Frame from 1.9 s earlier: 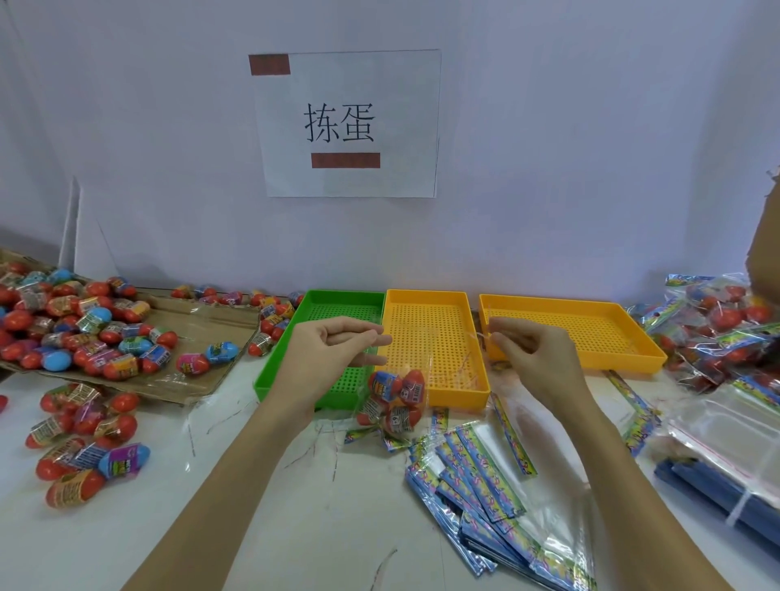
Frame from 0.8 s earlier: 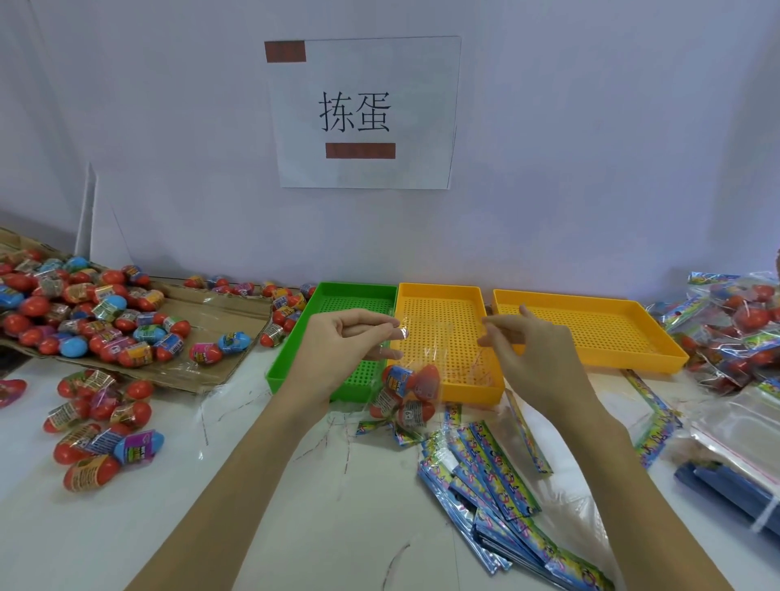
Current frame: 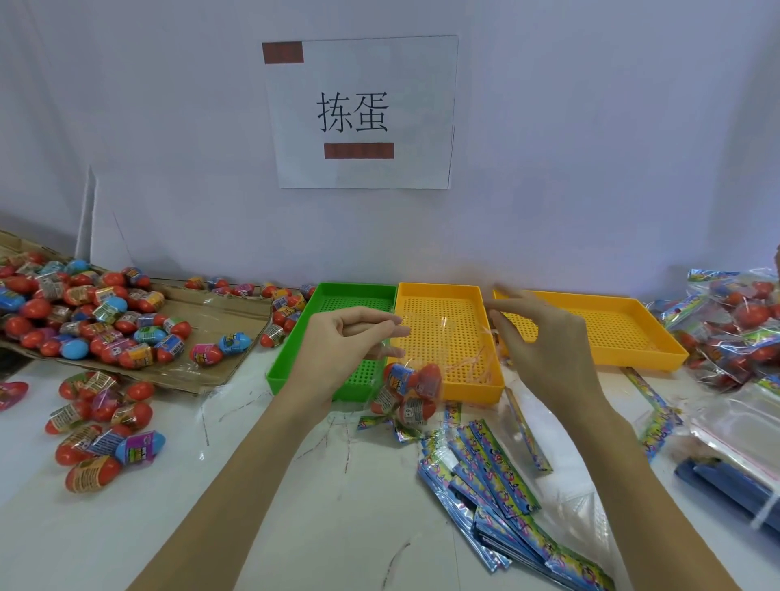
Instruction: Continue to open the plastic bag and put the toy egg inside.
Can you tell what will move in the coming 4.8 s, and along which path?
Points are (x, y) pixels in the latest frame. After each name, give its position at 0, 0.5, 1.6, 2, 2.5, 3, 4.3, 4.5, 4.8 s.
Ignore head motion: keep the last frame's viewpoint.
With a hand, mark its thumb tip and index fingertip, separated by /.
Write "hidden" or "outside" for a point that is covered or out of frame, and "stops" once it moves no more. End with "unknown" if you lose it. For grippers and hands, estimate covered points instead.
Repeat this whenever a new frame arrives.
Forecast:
clear plastic bag of red toy eggs: (407, 390) (424, 385) (435, 388) (437, 386) (423, 388) (420, 356) (437, 390) (425, 369) (425, 348)
left hand: (392, 327)/(398, 321) (409, 340)/(407, 319) (393, 354)/(405, 340) (408, 352)/(408, 340) (425, 340)/(421, 340) (399, 316)/(399, 318) (445, 346)/(441, 341) (419, 328)/(411, 339) (395, 318)/(392, 331)
right hand: (493, 317)/(485, 305) (450, 336)/(442, 345) (481, 345)/(466, 341) (466, 344)/(462, 336) (444, 330)/(442, 307) (455, 336)/(450, 343) (444, 339)/(436, 341) (445, 331)/(445, 328) (459, 314)/(444, 325)

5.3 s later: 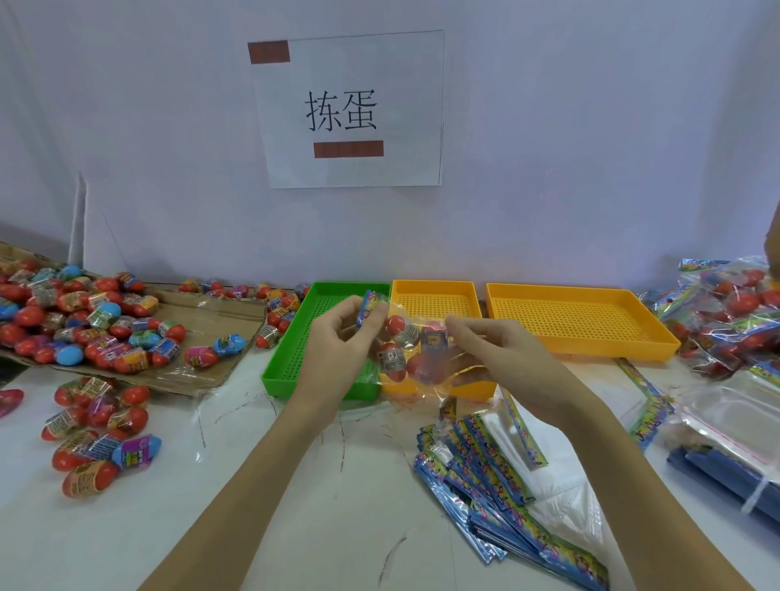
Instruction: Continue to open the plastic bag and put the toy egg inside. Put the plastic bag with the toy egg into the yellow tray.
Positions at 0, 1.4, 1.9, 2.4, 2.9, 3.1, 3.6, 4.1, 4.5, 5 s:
clear plastic bag of red toy eggs: (414, 347) (412, 363) (402, 345) (416, 320) (409, 310) (428, 343) (430, 347) (615, 259) (625, 294) (625, 294)
left hand: (382, 306)/(387, 320) (386, 307)/(393, 325) (356, 296)/(368, 323) (374, 292)/(389, 312) (396, 319)/(377, 287) (419, 348)/(410, 313) (399, 330)/(399, 326) (419, 342)/(421, 330) (491, 428)/(513, 414) (373, 325)/(382, 314)
right hand: (446, 321)/(428, 339) (442, 345)/(439, 351) (430, 372)/(427, 364) (439, 332)/(431, 322) (435, 335)/(432, 324) (445, 313)/(442, 293) (454, 313)/(442, 315) (526, 280)/(506, 282) (501, 300)/(483, 303) (454, 321)/(442, 332)

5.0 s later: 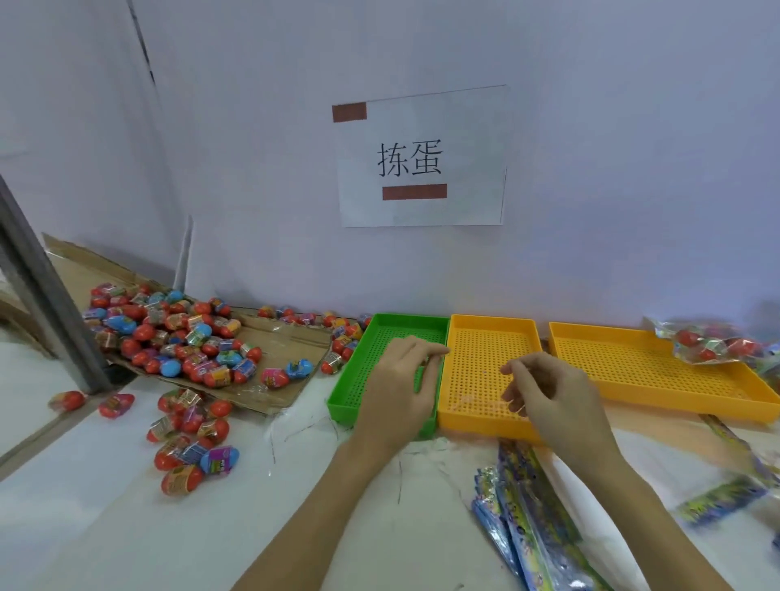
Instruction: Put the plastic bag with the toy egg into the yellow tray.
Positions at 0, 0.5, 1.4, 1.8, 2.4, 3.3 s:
clear plastic bag with colorful header: hidden (575, 520) (477, 378) (463, 371) (453, 365) (459, 377)
left hand: (434, 360)/(442, 350) (568, 499)/(572, 489) (455, 360)/(446, 356) (438, 356)/(436, 344) (441, 345)/(430, 339) (460, 368)/(455, 344)
right hand: (515, 362)/(503, 372) (581, 345)/(554, 352) (524, 365)/(522, 367) (520, 369)/(511, 368) (497, 364)/(517, 358) (494, 368)/(490, 368)

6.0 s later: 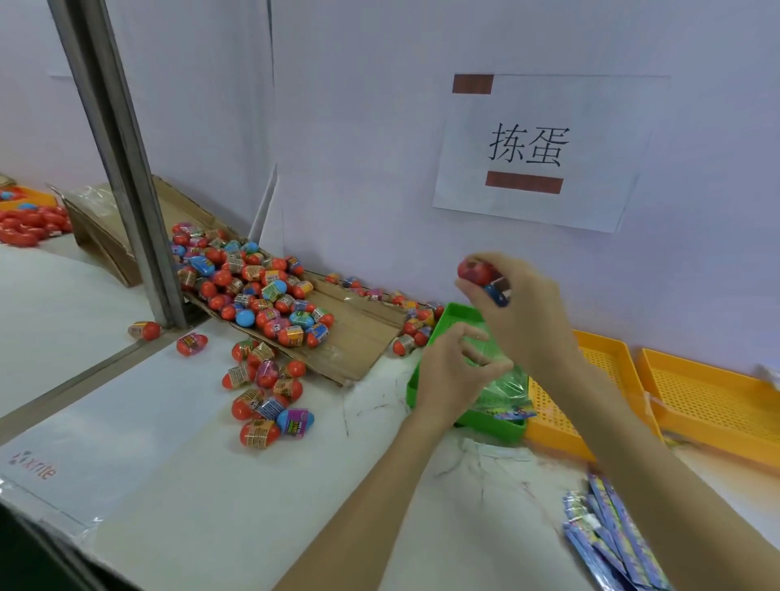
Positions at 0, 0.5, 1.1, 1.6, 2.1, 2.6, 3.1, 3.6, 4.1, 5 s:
clear plastic bag with colorful header: (502, 388) (525, 381) (552, 384) (527, 364) (497, 368) (566, 376) (559, 383) (556, 388) (562, 390) (569, 398)
red toy egg with pink wrapper: (477, 271) (610, 361) (557, 385) (507, 357) (487, 378) (546, 384) (527, 375) hidden hidden (557, 404)
blue toy egg: (498, 290) (638, 396) (611, 410) (620, 396) (616, 420) (614, 413) (611, 406) (645, 361) (617, 370) (590, 387)
left hand: (509, 363)/(487, 340) (546, 378)/(540, 339) (553, 386)/(559, 358) (553, 341)/(524, 324) (503, 344)/(488, 333) (572, 372)/(549, 338) (554, 376)/(536, 341) (560, 374)/(561, 357) (559, 372)/(564, 352) (570, 372)/(577, 372)
right hand: (456, 285)/(462, 265) (587, 375)/(619, 346) (569, 392)/(565, 372) (626, 364)/(610, 366) (603, 404)/(600, 366) (575, 386)/(577, 365) (602, 395)/(603, 383) (645, 366)/(644, 342) (618, 377)/(618, 354) (586, 389)/(593, 366)

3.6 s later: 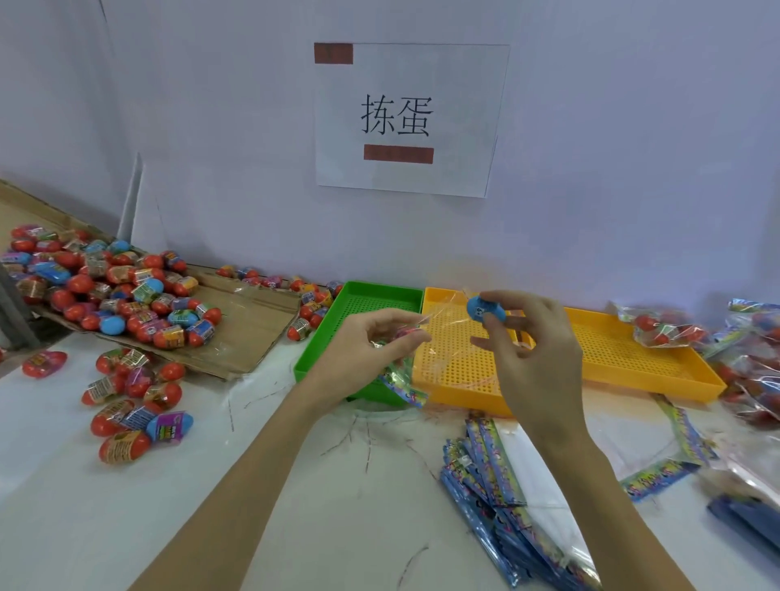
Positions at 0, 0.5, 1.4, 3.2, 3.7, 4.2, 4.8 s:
clear plastic bag with colorful header: (424, 347) (428, 349) (433, 355) (391, 379) (394, 360) (397, 339) (418, 339)
red toy egg with pink wrapper: hidden hidden (417, 362) hidden hidden (383, 346) (396, 339)
blue toy egg: (485, 311) (464, 322) (444, 341) hidden hidden (407, 339) (425, 339)
red toy egg with green wrapper: (299, 330) (299, 330) (299, 330) (299, 330) (365, 325) (452, 317) (491, 286)
left hand: (424, 334)/(428, 318) (422, 332)/(431, 313) (431, 330)/(442, 330) (373, 337)/(369, 313) unknown
right hand: (492, 315)/(488, 293) (471, 328)/(469, 308) (444, 344)/(452, 322) (311, 293)/(288, 288) unknown

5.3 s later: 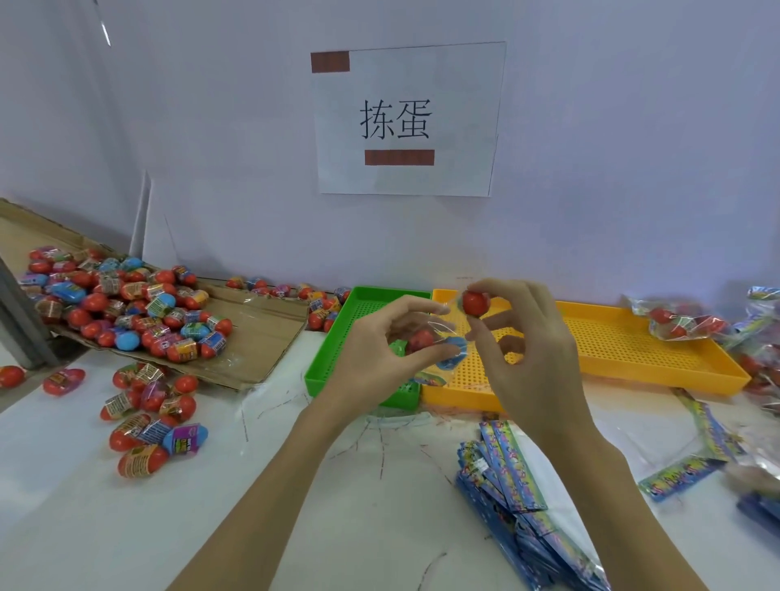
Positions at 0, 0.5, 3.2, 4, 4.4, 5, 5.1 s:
clear plastic bag with colorful header: (436, 347) (434, 343) (388, 345) (423, 346) (425, 344) (434, 336) (437, 344)
red toy egg with pink wrapper: (420, 342) (412, 346) (382, 367) (400, 351) (402, 350) (414, 360) (424, 364)
blue toy egg: (451, 352) (442, 360) (401, 350) (435, 358) (437, 357) (442, 347) (452, 350)
red toy egg with green wrapper: (474, 302) (450, 330) (375, 327) (424, 333) (429, 333) (416, 314) (415, 321)
red toy egg with blue wrapper: (317, 320) (317, 320) (407, 292) (465, 324) (460, 324) (449, 309) (448, 311)
left hand: (454, 350)/(443, 310) (453, 345)/(447, 306) (401, 332)/(387, 322) (443, 353)/(438, 316) (442, 346)/(442, 305) (430, 318)/(432, 309) (432, 320)/(433, 317)
right hand: (471, 319)/(473, 290) (463, 322)/(469, 309) (400, 301)/(392, 273) (471, 336)/(463, 297) (468, 339)/(467, 312) (474, 323)/(495, 278) (468, 323)/(476, 299)

